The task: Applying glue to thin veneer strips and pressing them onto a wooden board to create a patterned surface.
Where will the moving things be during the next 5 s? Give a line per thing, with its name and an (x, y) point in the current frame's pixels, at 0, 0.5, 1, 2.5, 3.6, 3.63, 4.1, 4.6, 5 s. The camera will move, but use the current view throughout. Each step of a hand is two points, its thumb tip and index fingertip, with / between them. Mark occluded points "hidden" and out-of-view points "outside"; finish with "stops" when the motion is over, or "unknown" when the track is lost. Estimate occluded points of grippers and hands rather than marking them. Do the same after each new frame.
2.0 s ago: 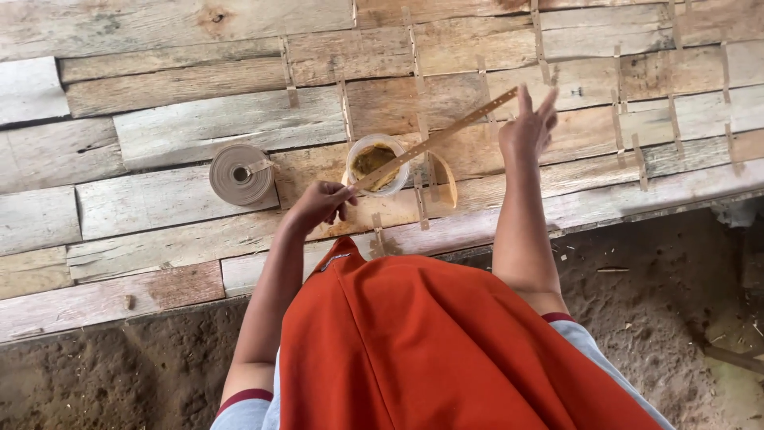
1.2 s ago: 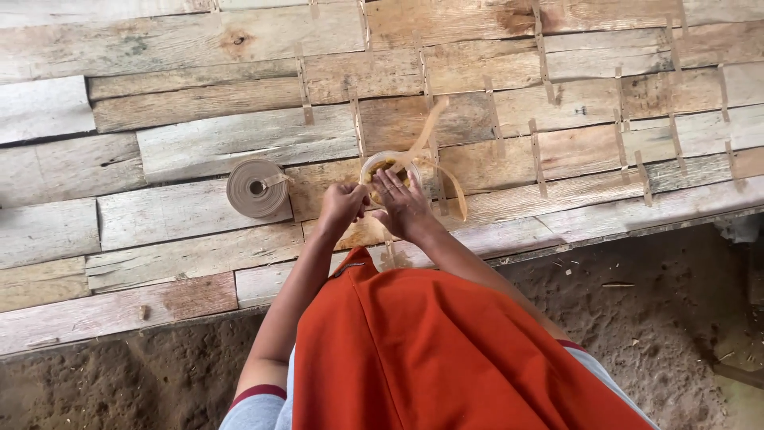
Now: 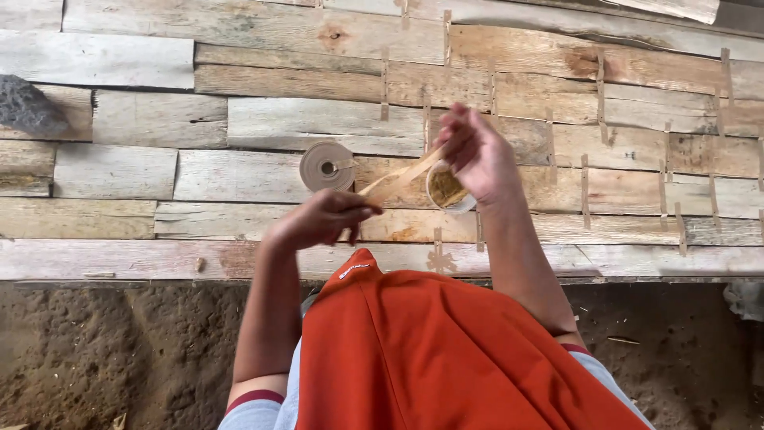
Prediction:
long perforated brown tape strip: (406, 172) (338, 210) (325, 207) (385, 163) (365, 195) (364, 194) (364, 191) (363, 197) (362, 198)
roll of brown paper tape: (327, 168) (337, 169) (292, 162) (291, 153) stops
left hand: (365, 215)/(375, 213) (337, 187)/(316, 139) (312, 186)/(296, 128) (381, 136)/(382, 135) (357, 146)/(357, 142) (358, 145)/(358, 140) (354, 141)/(357, 139) (358, 147)/(358, 145) (357, 147)/(358, 145)
right hand: (479, 110)/(462, 104) (461, 128)/(451, 129) (383, 142)/(375, 151) (386, 178)/(388, 181) (366, 209)/(363, 216) stops

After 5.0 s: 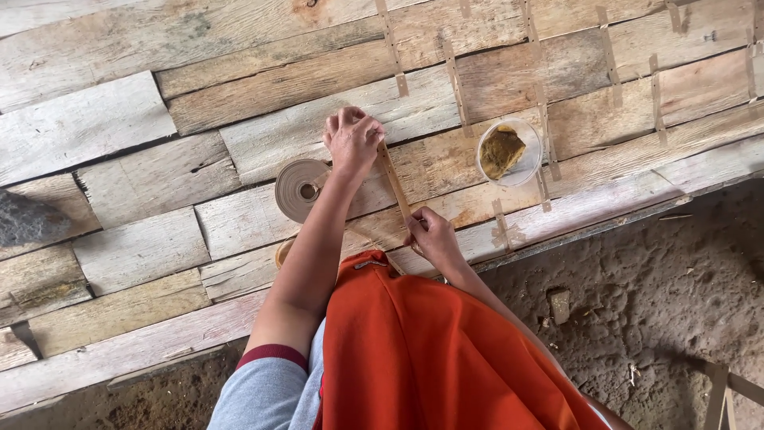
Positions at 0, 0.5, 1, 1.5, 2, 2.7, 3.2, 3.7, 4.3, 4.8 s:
long perforated brown tape strip: (400, 201) (401, 201) (405, 204) (405, 206) (406, 206) (411, 214) (394, 249) (395, 251) (383, 244) (380, 239)
left hand: (379, 134)/(380, 132) (376, 129)/(373, 121) (394, 164)/(394, 139) (396, 164)/(391, 137) (397, 163)/(392, 136) (406, 181)/(397, 130) (406, 196)/(412, 163) (417, 211)/(410, 161) (410, 209)/(400, 156) (416, 211)/(389, 153)
right hand: (405, 223)/(403, 227) (408, 223)/(405, 228) (406, 220)/(405, 226) (403, 221)/(403, 223) (403, 221)/(405, 226) (407, 216)/(411, 225) (410, 215)/(415, 228) (414, 222)/(411, 227) (426, 169)/(439, 163) (396, 146)/(421, 133)

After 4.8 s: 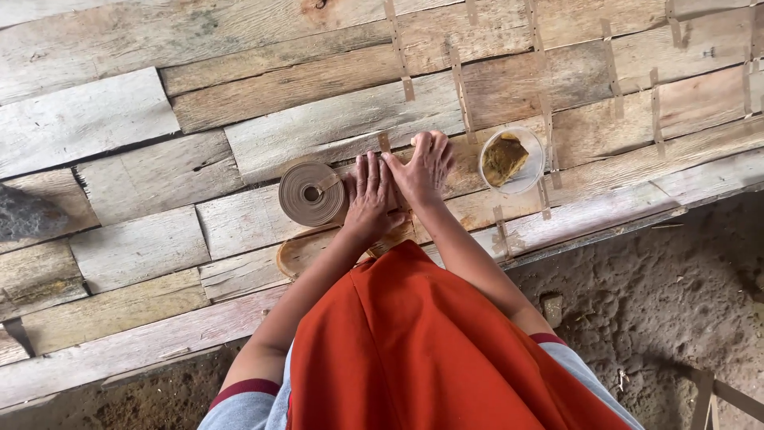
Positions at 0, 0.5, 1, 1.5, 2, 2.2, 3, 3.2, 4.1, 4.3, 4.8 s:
long perforated brown tape strip: (370, 247) (362, 252) (305, 240) (300, 237) (298, 232) (298, 232) (287, 240) (293, 238) (497, 184) (493, 173) (477, 156)
left hand: (407, 220)/(382, 162) (404, 221)/(384, 161) (405, 222)/(395, 166) (403, 209)/(394, 162) (400, 206)/(390, 160) (398, 210)/(380, 159) (389, 203)/(391, 168) (396, 201)/(392, 164) (480, 201)/(478, 208) (477, 193)/(475, 205) (462, 171)/(464, 188)
right hand: (389, 155)/(414, 144) (404, 186)/(418, 163) (408, 211)/(424, 187) (375, 141)/(406, 125) (379, 119)/(404, 110) (380, 135)/(408, 124) (395, 201)/(410, 177) (400, 214)/(416, 192) (558, 160)/(581, 139) (570, 143)/(588, 112) (480, 196)/(464, 158)

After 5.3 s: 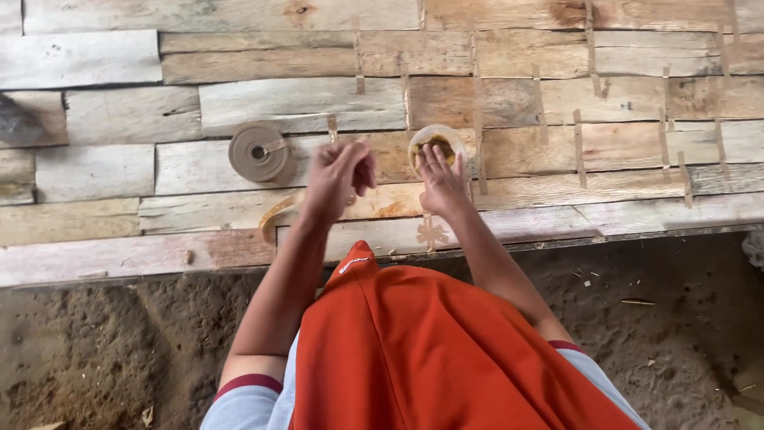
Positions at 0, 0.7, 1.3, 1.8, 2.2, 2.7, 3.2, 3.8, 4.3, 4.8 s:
long perforated brown tape strip: (334, 191) (346, 247) (339, 225) (344, 226) (353, 225) (357, 223) (359, 221) (359, 220) (356, 222) (334, 241)
left hand: (365, 143)/(374, 165) (333, 184)/(354, 194) (339, 191)/(342, 182) (323, 185)/(322, 184) (335, 196)/(337, 214) (351, 178)/(351, 170) (353, 172)/(351, 171) (352, 171)/(356, 169) (361, 193)/(362, 174) (364, 212)/(361, 176)
right hand: (429, 193)/(419, 156) (352, 209)/(356, 179) (339, 238)/(338, 239) (350, 243)/(349, 246) (356, 238)/(353, 243) (359, 239)/(356, 247) (358, 238)/(356, 245) (359, 232)/(355, 245) (347, 234)/(354, 248) (355, 232)/(353, 246)

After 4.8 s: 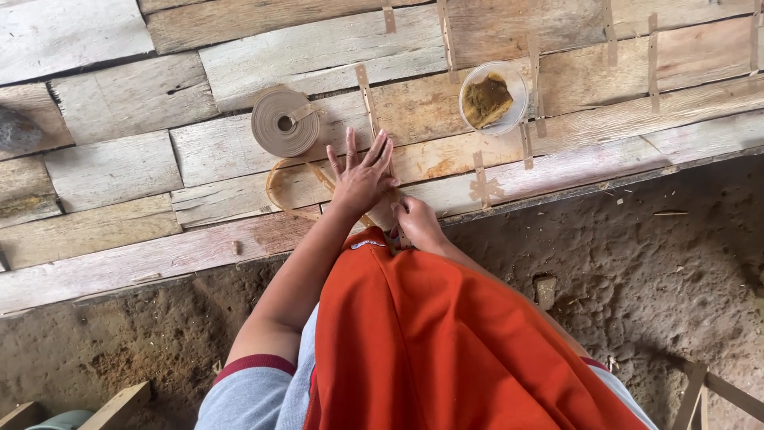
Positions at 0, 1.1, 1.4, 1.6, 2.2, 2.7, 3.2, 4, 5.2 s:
long perforated brown tape strip: (370, 219) (361, 216) (322, 186) (314, 189) (314, 190) (311, 191) (314, 193) (318, 194) (394, 129)
left hand: (398, 184)/(391, 143) (397, 204)/(391, 145) (395, 209)/(386, 144) (397, 206)/(372, 140) (397, 210)/(373, 144) (393, 210)/(373, 145) (393, 207)/(374, 141) (384, 178)/(378, 135) (371, 173)/(382, 174)
right hand: (393, 207)/(392, 222) (391, 211)/(398, 217) (390, 186)/(395, 186) (396, 171)/(416, 156) (387, 156)/(410, 141) (382, 156)/(408, 136) (385, 159)/(411, 135) (397, 209)/(407, 162) (447, 80)/(455, 56)

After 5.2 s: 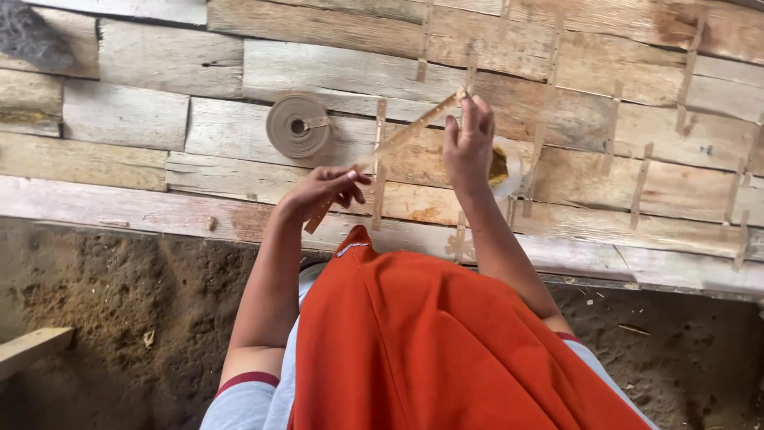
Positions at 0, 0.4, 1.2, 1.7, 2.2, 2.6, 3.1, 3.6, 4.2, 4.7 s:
long perforated brown tape strip: (388, 143) (322, 117) (343, 102) (379, 128) (508, 143) (507, 126) (462, 151) (462, 176) (434, 176) (404, 153)
left hand: (356, 177)/(366, 181) (327, 121)/(341, 107) (344, 123)/(351, 100) (378, 133)/(393, 143) (457, 176)/(456, 191) (460, 156)/(457, 173) (479, 139)/(475, 162) (469, 164)/(472, 205) (437, 217)/(446, 223) (398, 247)/(401, 206)
right hand: (447, 116)/(458, 97) (366, 101)/(373, 72) (340, 93)/(339, 66) (386, 93)/(360, 114) (578, 98)/(576, 91) (460, 186)/(463, 140) (464, 187)/(459, 145) (469, 190)/(467, 141) (440, 137)/(445, 124) (400, 125)/(422, 106)

